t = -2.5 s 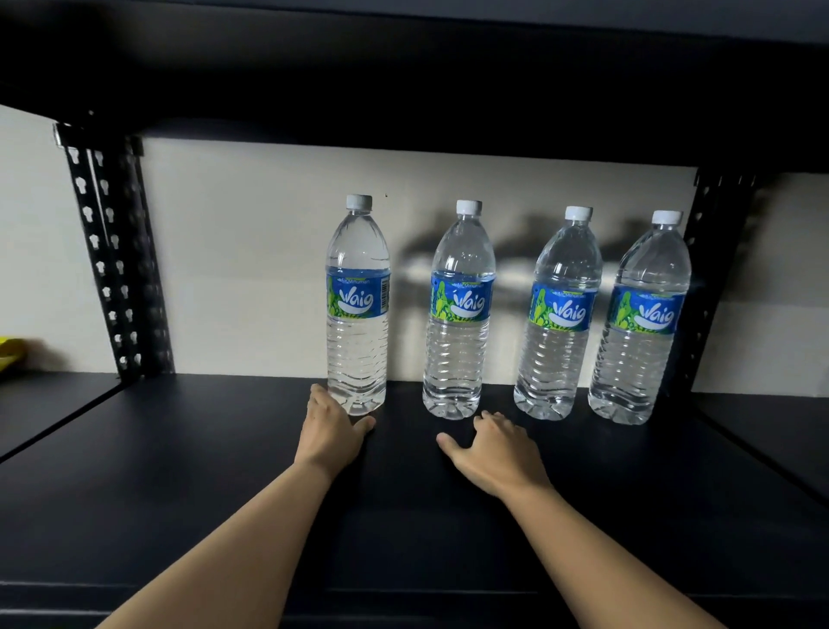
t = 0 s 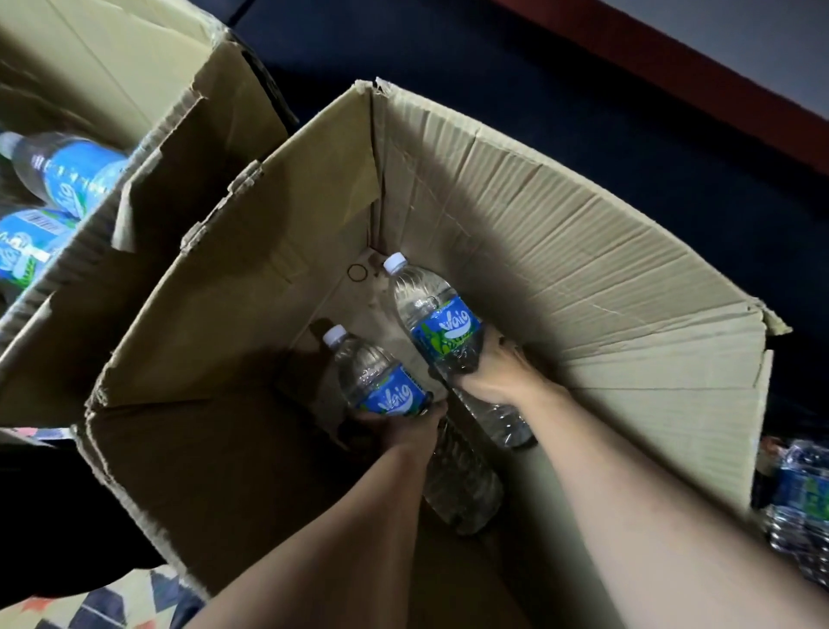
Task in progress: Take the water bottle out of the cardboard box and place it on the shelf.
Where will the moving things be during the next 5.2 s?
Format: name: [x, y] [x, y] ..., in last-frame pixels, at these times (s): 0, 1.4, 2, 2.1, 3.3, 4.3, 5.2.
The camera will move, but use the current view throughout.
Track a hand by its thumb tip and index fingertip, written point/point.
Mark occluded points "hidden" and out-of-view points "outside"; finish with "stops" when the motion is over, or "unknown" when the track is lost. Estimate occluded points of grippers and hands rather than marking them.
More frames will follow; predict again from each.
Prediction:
right hand: [434, 375]/[482, 330] [644, 441]/outside unknown

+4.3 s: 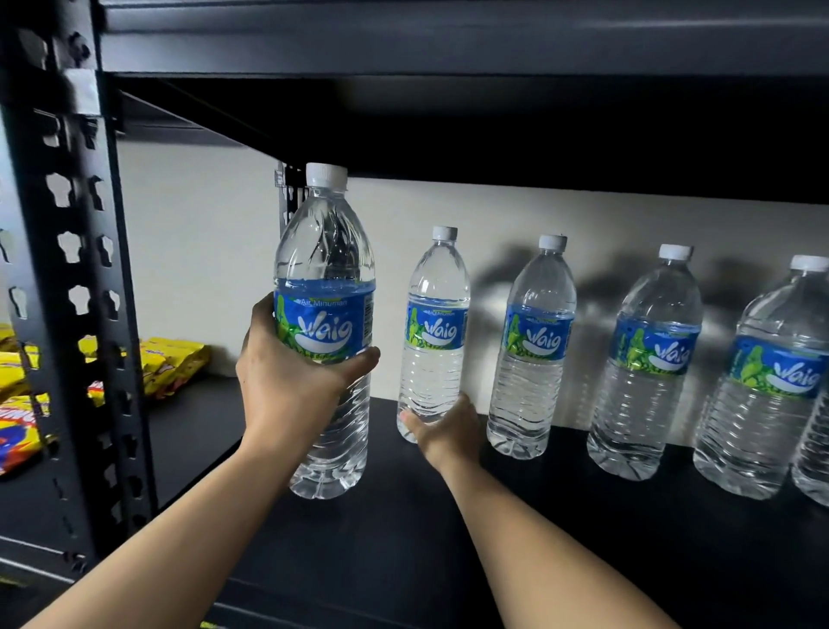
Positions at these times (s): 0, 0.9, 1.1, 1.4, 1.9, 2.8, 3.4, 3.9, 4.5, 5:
clear water bottle with blue label: [325, 337] [354, 333] [349, 337] [350, 337] [350, 327] stops
left hand: [376, 349]/[301, 300] [383, 338]/[327, 298] [379, 343]/[327, 301] [374, 399]/[317, 367] [371, 396]/[320, 375] [367, 400]/[311, 374] [370, 464]/[336, 443] outside/[297, 622] outside outside
right hand: [405, 412]/[449, 397] [415, 464]/[455, 432] [415, 464]/[455, 432] [414, 464]/[456, 432] [415, 464]/[456, 431] [423, 457]/[459, 429] [430, 460]/[453, 465] [428, 575]/[437, 538] outside outside

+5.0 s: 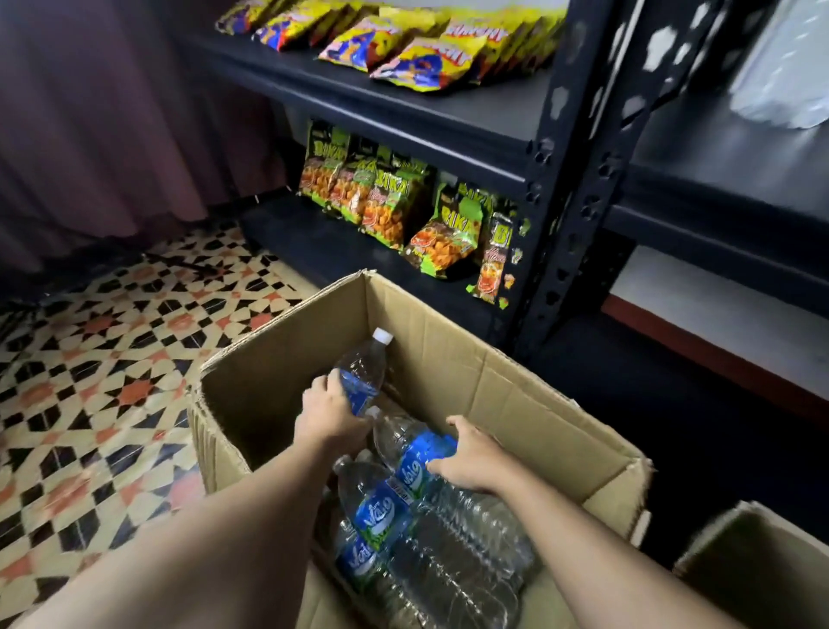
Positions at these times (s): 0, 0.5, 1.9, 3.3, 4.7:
clear water bottle with blue label: [350, 389] [345, 397] [364, 418] hidden hidden
left hand: [377, 410]/[336, 372] [375, 420]/[316, 377] [393, 425]/[357, 407] unknown
right hand: [429, 460]/[449, 416] [424, 504]/[455, 433] [421, 531]/[465, 456] unknown

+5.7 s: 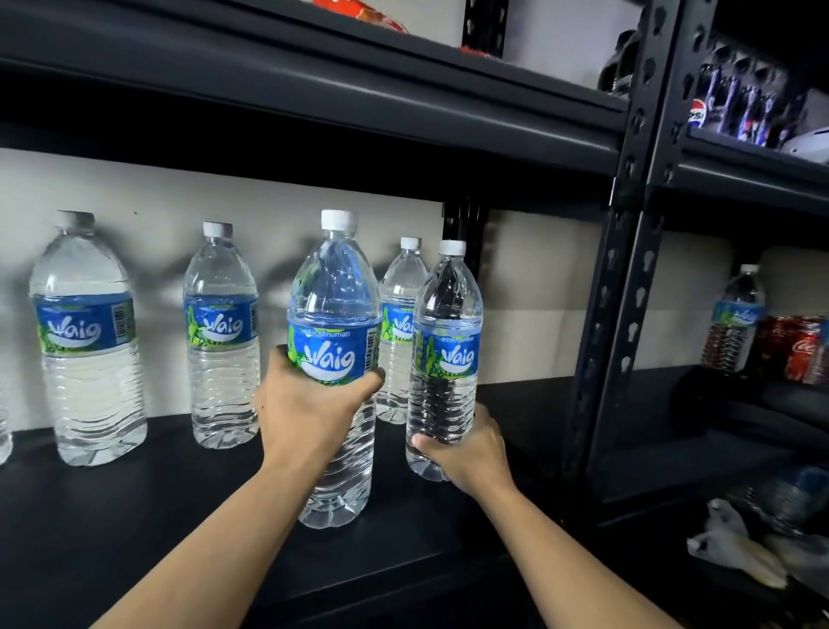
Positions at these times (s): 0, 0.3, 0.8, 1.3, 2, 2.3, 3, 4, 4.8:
clear water bottle with blue label: [333, 372] [328, 372] [323, 371] [330, 372] [354, 358] [354, 358] [350, 350] [349, 352] [330, 362]
clear water bottle with blue label: [444, 363] [435, 350] stops
left hand: [379, 369]/[324, 352] [374, 369]/[317, 352] [368, 369]/[310, 352] [378, 365]/[316, 348] [395, 354]/[329, 346] [395, 439]/[327, 397] [381, 431]/[321, 403] [381, 442]/[315, 409] outside/[138, 592]
right hand: [411, 441]/[448, 413] [404, 422]/[431, 403] [399, 416]/[429, 402] [408, 448]/[434, 427] [422, 455]/[448, 432] [422, 450]/[448, 433] [423, 445]/[453, 430] [421, 449]/[448, 439] [255, 580]/[291, 529]

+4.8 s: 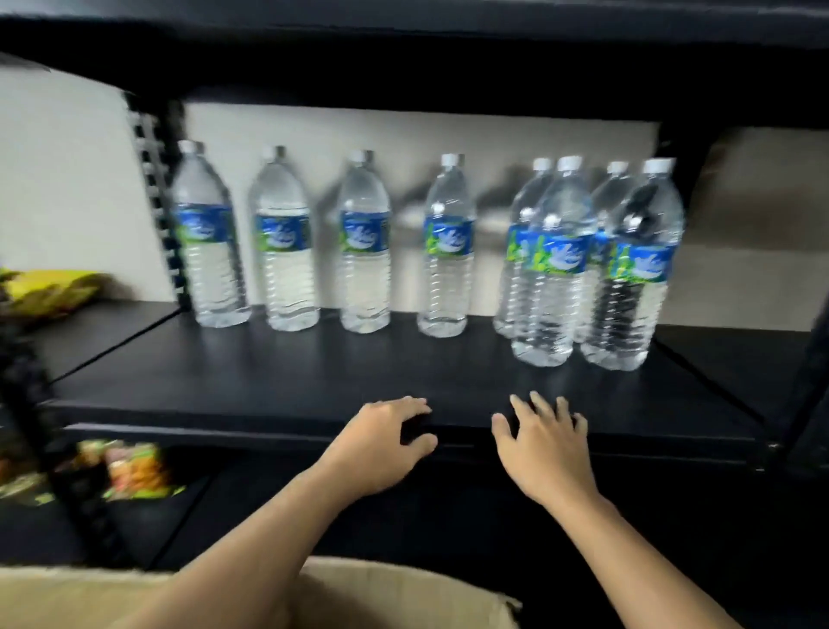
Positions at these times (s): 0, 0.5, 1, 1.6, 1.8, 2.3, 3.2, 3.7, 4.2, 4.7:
clear water bottle with blue label: hidden outside outside outside outside outside outside outside outside [47, 433]
clear water bottle with blue label: hidden outside outside outside outside outside outside outside outside [225, 377]
left hand: [431, 429]/[428, 396] outside outside outside outside outside outside outside outside [153, 399]/[57, 393]
right hand: [496, 412]/[511, 391] [152, 520]/[142, 517] outside outside outside outside outside outside outside/[31, 564] [147, 445]/[241, 361]

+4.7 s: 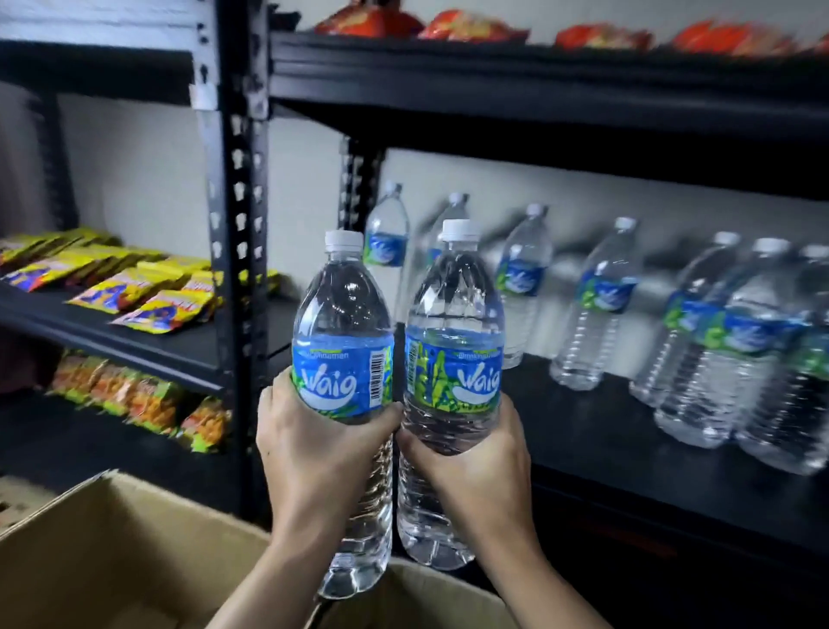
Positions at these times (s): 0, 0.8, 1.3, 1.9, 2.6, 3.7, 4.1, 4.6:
clear water bottle with blue label: [343, 412] [545, 320] [537, 303] [528, 311] [526, 312] [534, 297] [530, 310] [523, 309]
clear water bottle with blue label: [449, 396] [629, 330] [624, 335] [614, 333] [604, 324] stops
left hand: [401, 402]/[336, 381] [590, 322]/[519, 291] [575, 309]/[517, 282] [565, 317]/[506, 288] [560, 318]/[502, 288] [568, 305]/[515, 274] [560, 321]/[511, 285] [542, 387]/[500, 350]
right hand: [395, 438]/[457, 384] [578, 341]/[640, 326] [585, 346]/[647, 334] [573, 400]/[603, 382] [557, 384]/[590, 383] [566, 397]/[599, 395] [566, 397]/[597, 398] [568, 392]/[602, 383]

